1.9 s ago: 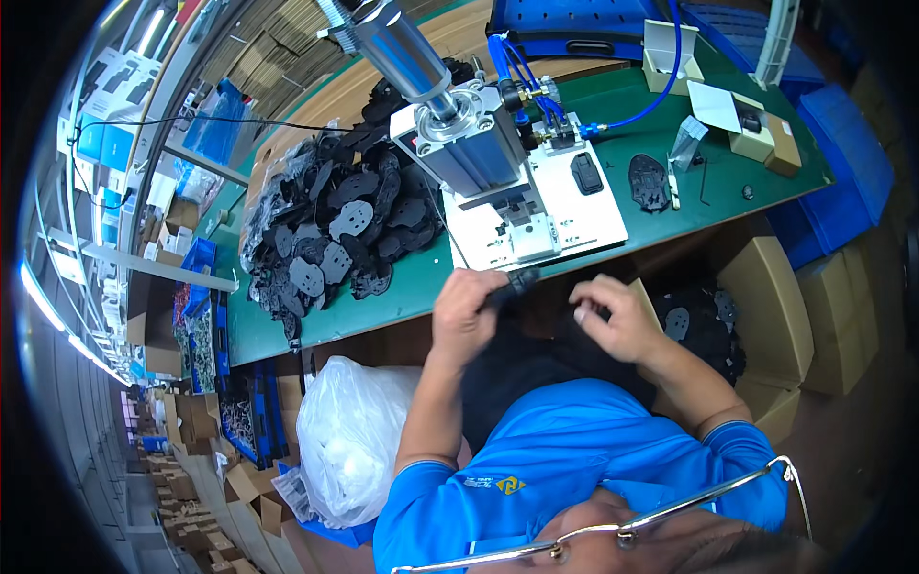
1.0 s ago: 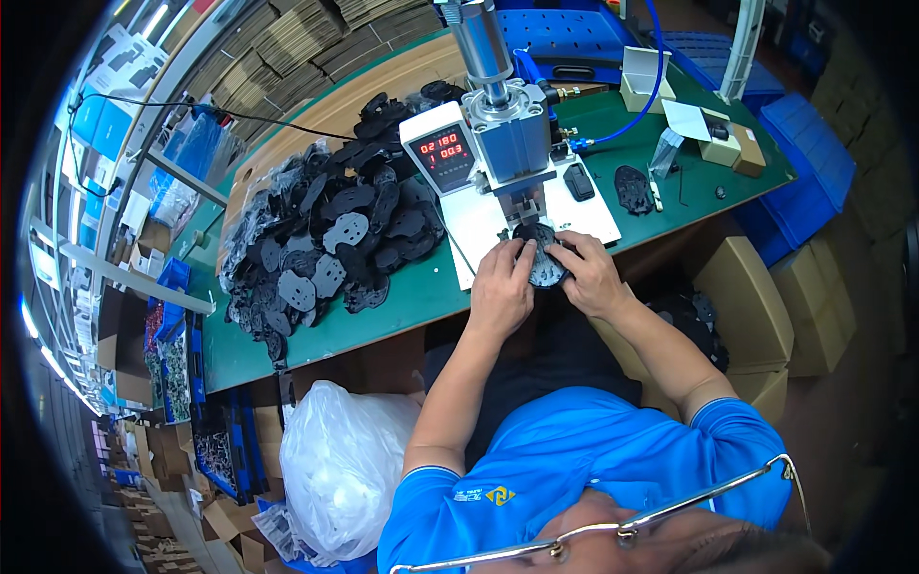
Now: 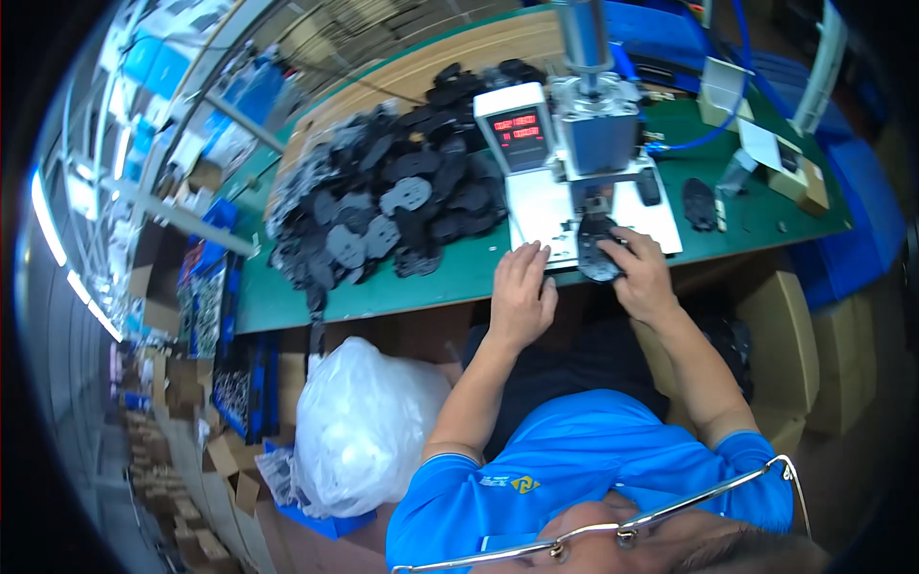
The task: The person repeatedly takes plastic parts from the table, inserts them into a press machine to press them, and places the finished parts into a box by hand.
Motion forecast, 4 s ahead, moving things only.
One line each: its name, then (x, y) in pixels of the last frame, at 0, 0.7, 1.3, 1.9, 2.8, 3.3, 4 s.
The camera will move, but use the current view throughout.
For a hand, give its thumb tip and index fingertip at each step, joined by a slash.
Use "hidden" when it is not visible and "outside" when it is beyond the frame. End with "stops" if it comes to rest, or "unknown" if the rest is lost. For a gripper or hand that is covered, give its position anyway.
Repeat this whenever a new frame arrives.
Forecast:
black oval plastic plate: (597, 248) (594, 245) (600, 249) (594, 246) (735, 331) hidden hidden
black oval plastic plate: hidden (411, 234) (478, 275) (482, 286) (597, 247) stops
left hand: (547, 282)/(546, 247) (409, 245)/(389, 231) (484, 312)/(459, 272) (469, 309)/(477, 281) (577, 261)/(593, 239) stops
right hand: (624, 271)/(604, 243) (619, 267)/(600, 241) (625, 268)/(606, 240) (621, 271)/(599, 244) (731, 335)/(737, 324) (705, 372)/(714, 370) (630, 267)/(620, 238)

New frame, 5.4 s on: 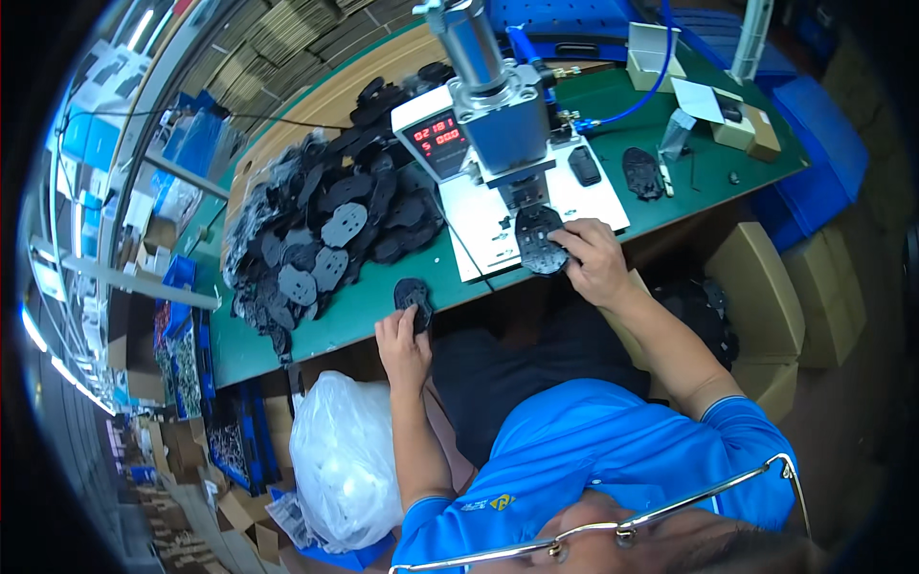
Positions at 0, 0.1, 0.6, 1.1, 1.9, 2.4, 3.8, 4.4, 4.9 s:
black oval plastic plate: (540, 240) (544, 237) (609, 247) (705, 320) hidden hidden hidden hidden hidden
black oval plastic plate: (412, 304) (421, 302) (535, 250) (546, 236) (546, 239) (544, 237) (588, 254) (703, 327) hidden
black oval plastic plate: hidden hidden hidden hidden (417, 232) (425, 213) (522, 259) (547, 238) (545, 237)
left hand: (419, 331)/(414, 306) (426, 326)/(421, 305) (518, 281)/(533, 251) (541, 262)/(546, 238) (537, 266)/(546, 235) (424, 229)/(412, 199) (495, 286)/(514, 259) (530, 259)/(543, 237) (524, 261)/(541, 235)
right hand: (570, 255)/(554, 235) (573, 252)/(557, 234) (632, 262)/(625, 239) (708, 335)/(714, 331) (576, 258)/(561, 235) (574, 256)/(559, 234) (609, 269)/(602, 248) (702, 354)/(712, 329) (609, 263)/(602, 234)

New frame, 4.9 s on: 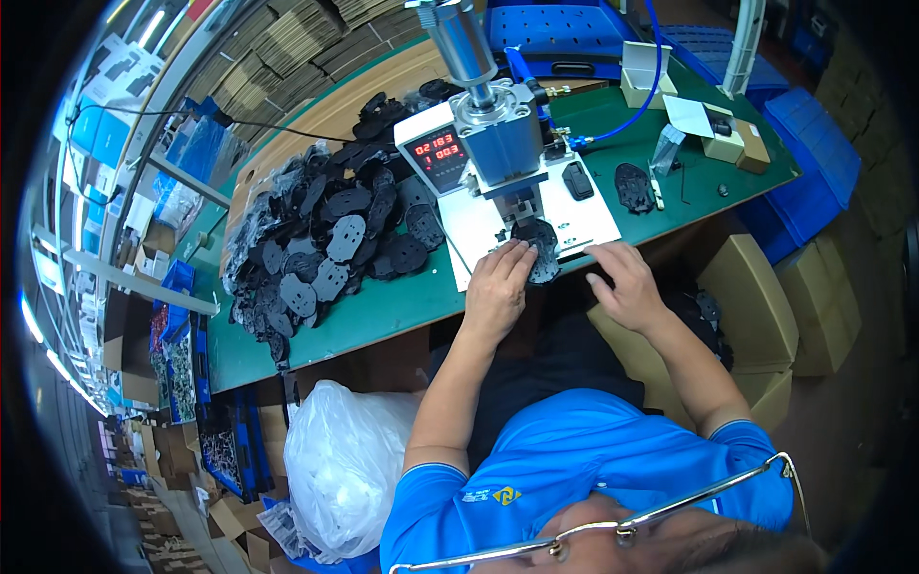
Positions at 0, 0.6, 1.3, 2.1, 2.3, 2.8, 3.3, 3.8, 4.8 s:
black oval plastic plate: (536, 250) (537, 249) (535, 252) (536, 248) (554, 253) (696, 332) hidden hidden hidden
black oval plastic plate: (405, 254) (410, 279) (415, 305) (426, 312) (492, 288) (536, 251) stops
left hand: (516, 274)/(533, 248) (431, 271)/(419, 231) (424, 308)/(410, 296) (423, 328)/(418, 308) (475, 317)/(477, 281) (530, 281)/(529, 254) (528, 282)/(530, 252) (530, 287)/(529, 253) (407, 312)/(398, 308)
right hand: (598, 275)/(591, 247) (569, 268)/(552, 245) (565, 268)/(550, 246) (562, 262)/(549, 244) (575, 265)/(566, 246) (695, 340)/(700, 327) (644, 292)/(646, 262) (568, 266)/(553, 245) (564, 268)/(552, 245)

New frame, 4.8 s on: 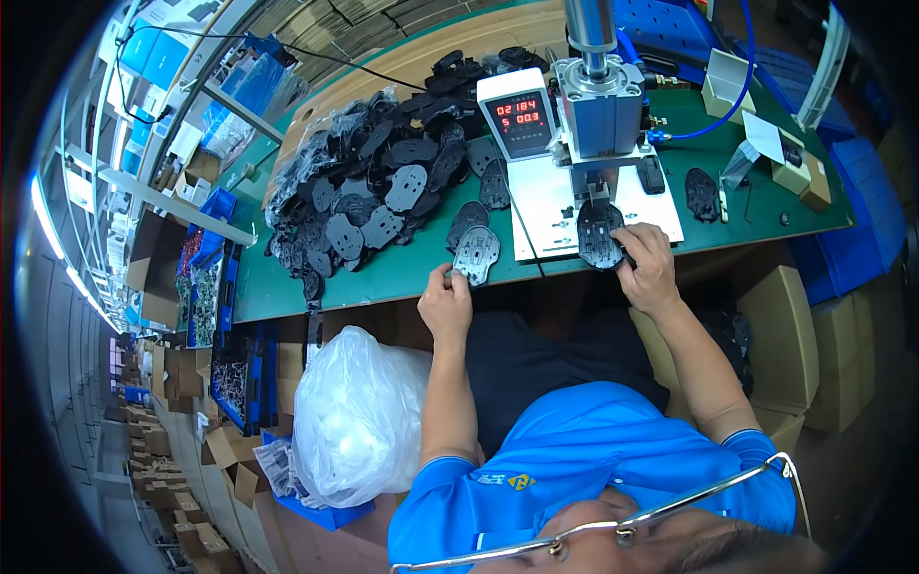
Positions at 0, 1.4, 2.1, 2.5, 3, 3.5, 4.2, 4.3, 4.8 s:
black oval plastic plate: (600, 234) (729, 342) hidden hidden hidden hidden hidden hidden hidden
black oval plastic plate: (475, 254) (602, 234) (602, 234) (604, 236) (603, 234) (602, 232) (653, 254) (687, 277) (720, 377)
black oval plastic plate: (467, 224) (467, 224) (467, 224) (467, 224) (478, 252) (495, 267) (593, 247) (600, 235) (606, 231)
left hand: (456, 271)/(447, 265) (592, 258)/(598, 231) (591, 255)/(599, 232) (586, 273)/(585, 225) (482, 288)/(472, 248) (488, 283)/(488, 266) (573, 272)/(591, 246) (587, 260)/(600, 236) (593, 257)/(605, 235)
right hand: (623, 257)/(617, 232) (725, 347)/(734, 336) (633, 267)/(629, 233) (623, 258)/(615, 226) (624, 257)/(616, 228) (623, 257)/(613, 228) (674, 273)/(667, 248) (701, 298)/(699, 273) (733, 373)/(739, 369)

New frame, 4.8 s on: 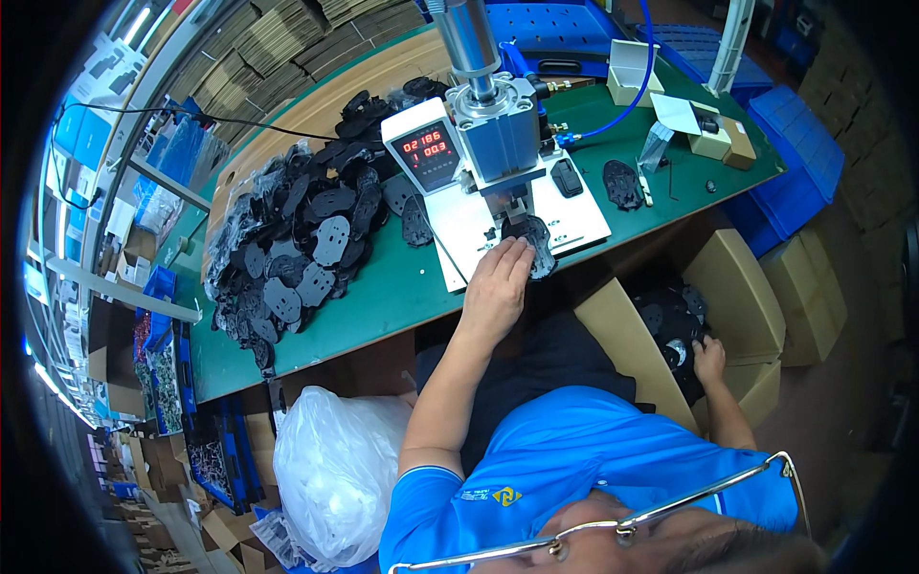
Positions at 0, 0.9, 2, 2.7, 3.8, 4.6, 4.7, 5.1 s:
black oval plastic plate: (528, 245) (526, 247) (520, 250) (524, 249) (682, 305) hidden hidden hidden
black oval plastic plate: (416, 221) (416, 221) (411, 233) (402, 301) (527, 248) stops
left hand: (521, 272)/(528, 248) (513, 273)/(525, 247) (420, 261)/(408, 238) (366, 298)/(385, 284) (505, 278)/(523, 244) (496, 279)/(510, 246) (448, 251)/(449, 224) (368, 243)/(356, 224)
right hand: (694, 342)/(699, 336) (571, 264)/(561, 238) (542, 269)/(533, 242) (545, 267)/(536, 241) (671, 328)/(672, 303) (554, 267)/(542, 243) (552, 267)/(542, 244) (546, 267)/(537, 245)

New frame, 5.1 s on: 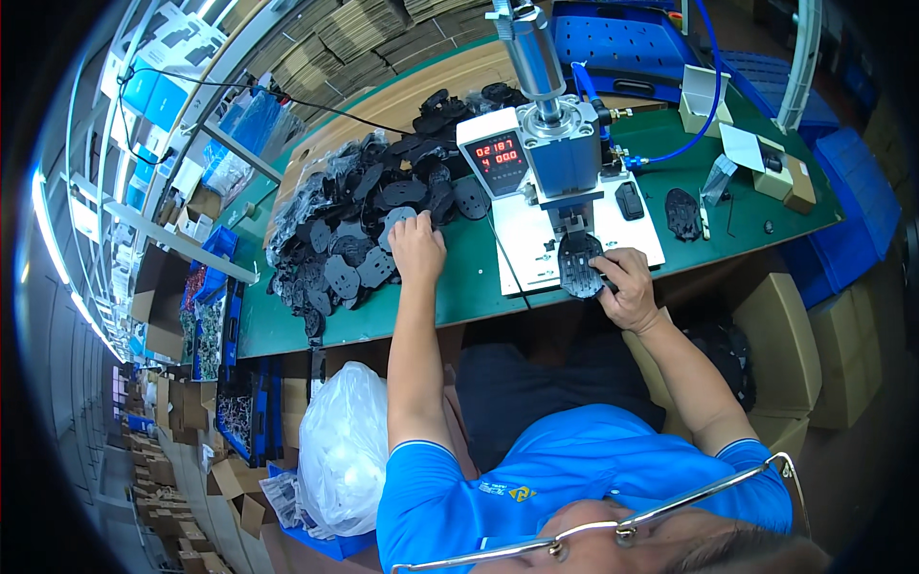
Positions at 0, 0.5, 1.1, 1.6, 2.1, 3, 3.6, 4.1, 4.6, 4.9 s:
black oval plastic plate: (582, 264) (585, 263) (672, 297) (725, 368) hidden hidden hidden hidden hidden hidden
black oval plastic plate: (429, 218) (473, 294) (580, 262) (587, 259) (589, 261) (584, 261) (588, 262) (600, 255) (726, 345) hidden
black oval plastic plate: hidden hidden hidden hidden hidden (434, 176) (467, 283) (513, 300) (586, 261) (588, 261)
left hand: (439, 232)/(430, 211) (475, 308)/(467, 300) (581, 291)/(588, 270) (591, 283)/(597, 262) (590, 285)/(596, 263) (446, 194)/(440, 190) (451, 276)/(435, 261) (494, 325)/(502, 299) (574, 282)/(583, 262) (580, 283)/(588, 261)
right hand: (603, 284)/(597, 261) (604, 283)/(597, 261) (687, 313)/(686, 293) (725, 386)/(734, 365) (621, 283)/(613, 255) (604, 280)/(599, 256) (607, 279)/(600, 254) (617, 271)/(613, 252) (721, 357)/(726, 351) (723, 403)/(728, 398)

